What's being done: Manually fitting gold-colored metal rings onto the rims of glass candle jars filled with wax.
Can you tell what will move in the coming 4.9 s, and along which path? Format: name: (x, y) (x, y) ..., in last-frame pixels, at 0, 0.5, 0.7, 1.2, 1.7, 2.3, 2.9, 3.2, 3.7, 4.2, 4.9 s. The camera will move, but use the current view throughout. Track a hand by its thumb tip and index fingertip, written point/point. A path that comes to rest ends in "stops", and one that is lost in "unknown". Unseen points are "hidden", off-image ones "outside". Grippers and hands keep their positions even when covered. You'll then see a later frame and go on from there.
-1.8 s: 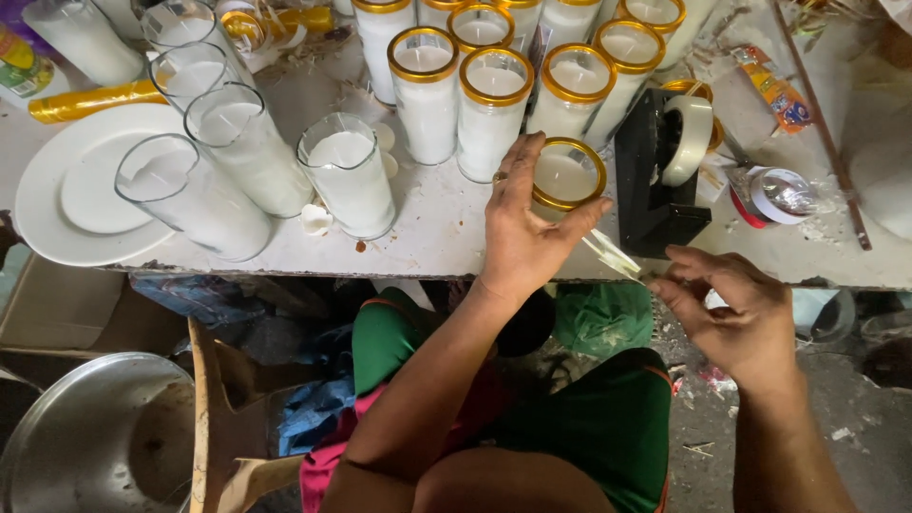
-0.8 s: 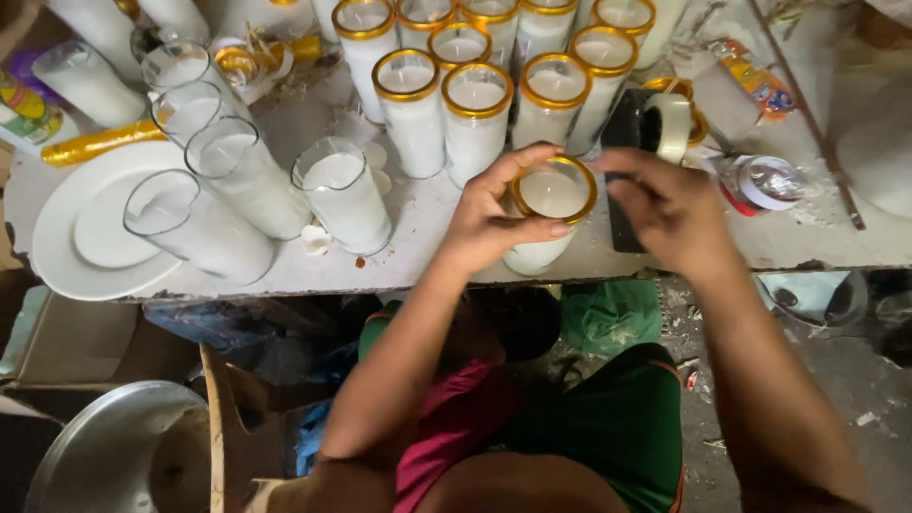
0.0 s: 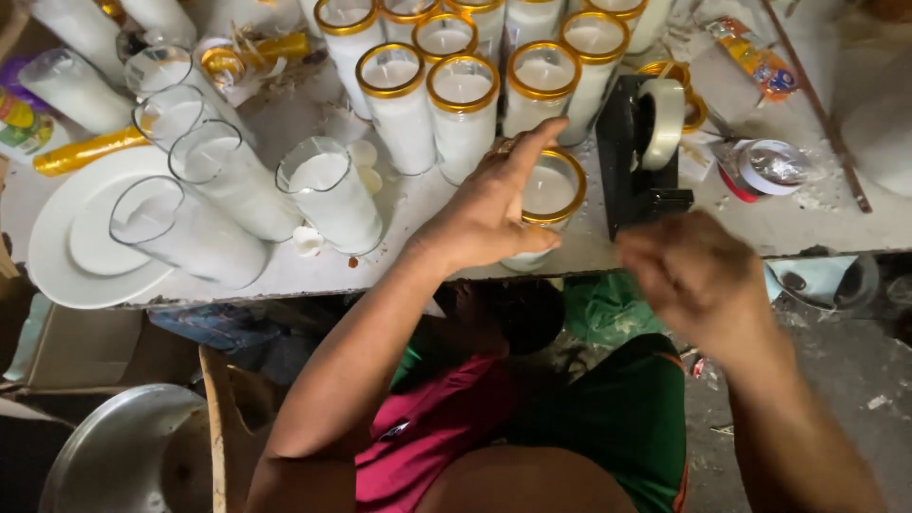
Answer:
strip of clear tape: (580, 194) (584, 216) (586, 225) (580, 212) hidden hidden hidden hidden hidden hidden hidden
strip of clear tape: hidden hidden hidden hidden hidden hidden hidden hidden (688, 317) (672, 300) (565, 229)
left hand: (554, 253)/(563, 126) (555, 251)/(579, 149) (566, 246)/(577, 155) (558, 257)/(582, 162) (537, 271)/(533, 126) (561, 233)/(511, 142) (578, 263)/(510, 193) (678, 274)/(681, 241) (673, 213)/(681, 221) (628, 263)/(635, 255) (502, 168)/(494, 172)
right hand: (615, 249)/(620, 248) (571, 215)/(568, 200) (586, 226)/(600, 199) (589, 204)/(608, 201) (592, 193)/(600, 146) (569, 207)/(585, 158) (666, 178)/(688, 141) (680, 184)/(724, 145) (688, 409)/(724, 404) (704, 357)/(717, 343) (636, 288)/(644, 258)

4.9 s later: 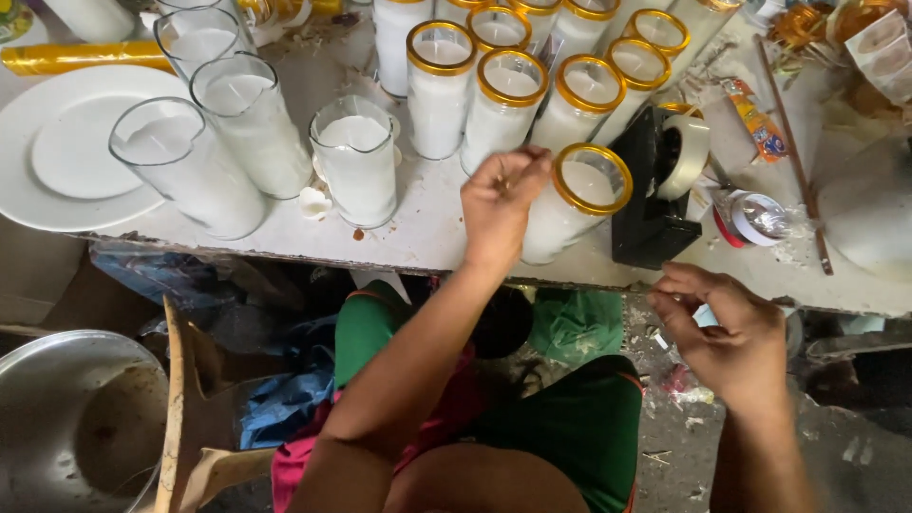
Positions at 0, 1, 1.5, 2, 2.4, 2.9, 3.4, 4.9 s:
glass candle jar with gold rim: (576, 201) (587, 190) (578, 209) (574, 211) (574, 218) (575, 199) (566, 197) (564, 140)
strip of clear tape: (598, 235) (633, 215) (610, 234) (616, 216) hidden hidden hidden hidden
left hand: (547, 165)/(539, 166) (611, 228)/(573, 146) (602, 233)/(562, 142) (584, 247)/(566, 149) (558, 250)/(574, 125) (583, 240)/(560, 144) (560, 260)/(530, 155) outside
right hand: (656, 302)/(670, 275) (663, 220)/(678, 212) (613, 228)/(625, 205) (621, 215)/(643, 191) (612, 221)/(627, 167) (595, 216)/(618, 161) (608, 229)/(632, 186) (566, 195)/(591, 168)

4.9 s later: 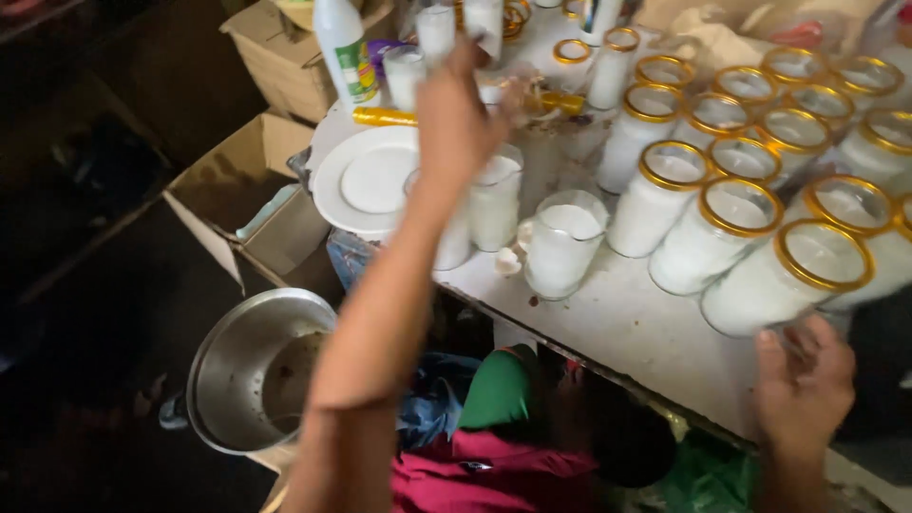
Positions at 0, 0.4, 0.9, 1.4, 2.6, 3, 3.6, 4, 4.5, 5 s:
glass candle jar with gold rim: (784, 278) (798, 278) (801, 274) (800, 261) stops
glass jar of white wax: hidden (485, 85) (504, 53) hidden (745, 323) (743, 324) (741, 319) (729, 323) (740, 330) (745, 329)
glass jar of white wax: (564, 244) (564, 244) (564, 244) hidden (565, 227) (577, 175) stops
left hand: (533, 84)/(495, 49) (523, 111)/(473, 57) (496, 51)/(474, 39) unknown
right hand: (767, 335)/(811, 317) (768, 332)/(808, 311) (764, 329)/(802, 309) (768, 325)/(790, 308) (810, 343)/(800, 322) (814, 332)/(795, 340) (799, 347)/(830, 326) outside outside outside

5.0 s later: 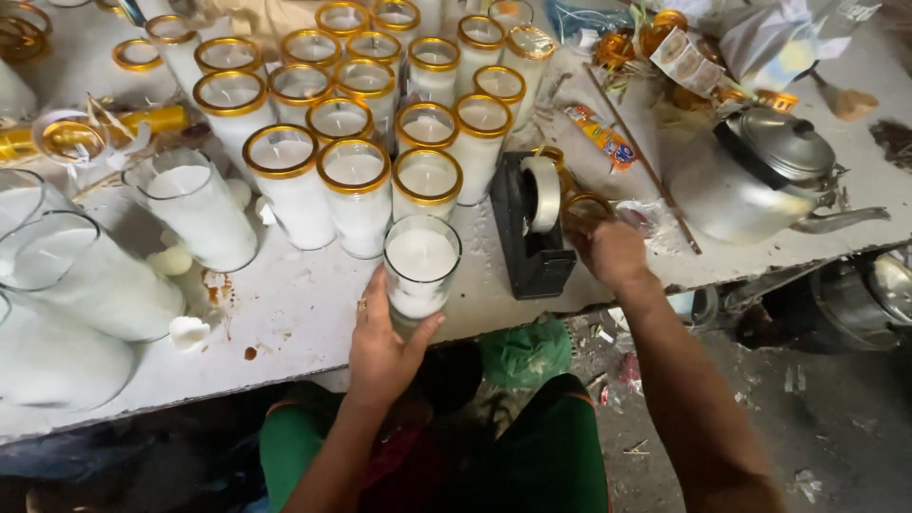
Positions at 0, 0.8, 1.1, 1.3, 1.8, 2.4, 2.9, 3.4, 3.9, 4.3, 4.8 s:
glass jar of white wax: (420, 266) (421, 266) (418, 262) (426, 304) (394, 365) (376, 360) (362, 372) (361, 370) (373, 376) (373, 384) (374, 387)
gold metal ring: (586, 211) (596, 211) (636, 197) (616, 223) (454, 326) (429, 265) (396, 338) (420, 254) (381, 358) (409, 321) (415, 314)
left hand: (440, 319)/(384, 263) (440, 318)/(384, 264) (449, 319)/(379, 261) (446, 344)/(404, 294) (362, 373)/(400, 358) (341, 370)/(394, 355) (316, 373)/(387, 365) (323, 377)/(382, 368) (335, 381)/(386, 365) (325, 385)/(393, 364) (323, 389)/(394, 373)
right hand: (564, 230)/(586, 239) (586, 233)/(591, 230) (626, 218)/(616, 235) (630, 251)/(627, 240) (472, 366)/(445, 365) (442, 333)/(418, 325) (405, 371)/(395, 369) (417, 326)/(428, 305) (407, 377)/(400, 365) (429, 367)/(401, 359) (428, 356)/(421, 349)

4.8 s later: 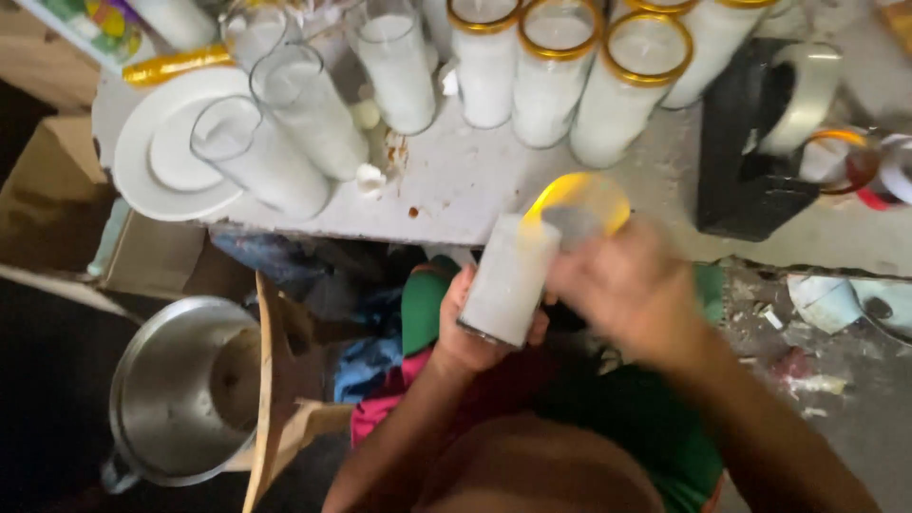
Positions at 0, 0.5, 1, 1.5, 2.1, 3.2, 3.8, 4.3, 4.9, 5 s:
glass jar of white wax: (510, 274) (520, 276) (524, 290) (524, 255) (532, 263) (582, 172) (580, 178) (581, 175) stops
gold metal ring: (576, 209) (579, 188) (596, 193) (619, 182) (599, 208) (593, 148) (597, 151) (595, 147) (590, 144) (587, 144)
left hand: (464, 261)/(531, 267) (489, 266)/(537, 277) (490, 272)/(525, 278) (491, 251)/(535, 252) (500, 252)/(533, 253) (607, 217)/(569, 102) (596, 210)/(561, 116) (589, 195)/(570, 99) (582, 201)/(551, 96) (586, 193)/(555, 103)
right hand: (577, 257)/(572, 247) (578, 256)/(567, 246) (597, 227)/(576, 216) (592, 254)/(604, 269) (611, 273)/(578, 258) (624, 181)/(610, 167) (618, 188)/(603, 177) (622, 186)/(646, 125) (640, 178)/(657, 134) (628, 176)/(645, 133)

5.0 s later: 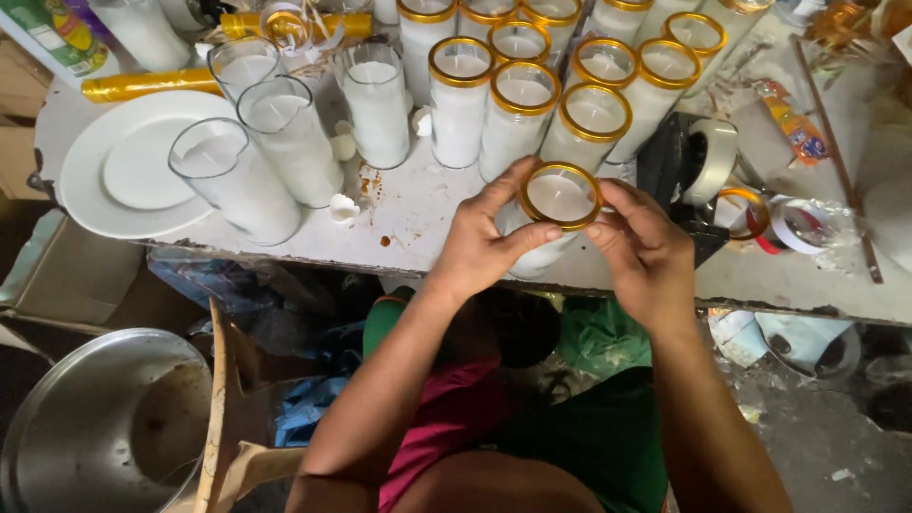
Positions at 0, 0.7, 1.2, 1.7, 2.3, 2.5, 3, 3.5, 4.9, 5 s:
left hand: (558, 236)/(531, 159) (548, 222)/(536, 151) (547, 221)/(536, 149) (547, 218)/(538, 143) (551, 237)/(519, 144) (555, 230)/(526, 152) (555, 227)/(532, 149) (554, 226)/(531, 149) (696, 236)/(722, 263) (710, 251)/(719, 263)
right hand: (593, 224)/(606, 189) (577, 220)/(605, 185) (577, 221)/(607, 187) (574, 221)/(605, 188) (576, 220)/(604, 176) (576, 217)/(601, 178) (575, 215)/(603, 175) (576, 216)/(604, 175) (720, 458)/(765, 466) (696, 452)/(735, 439)

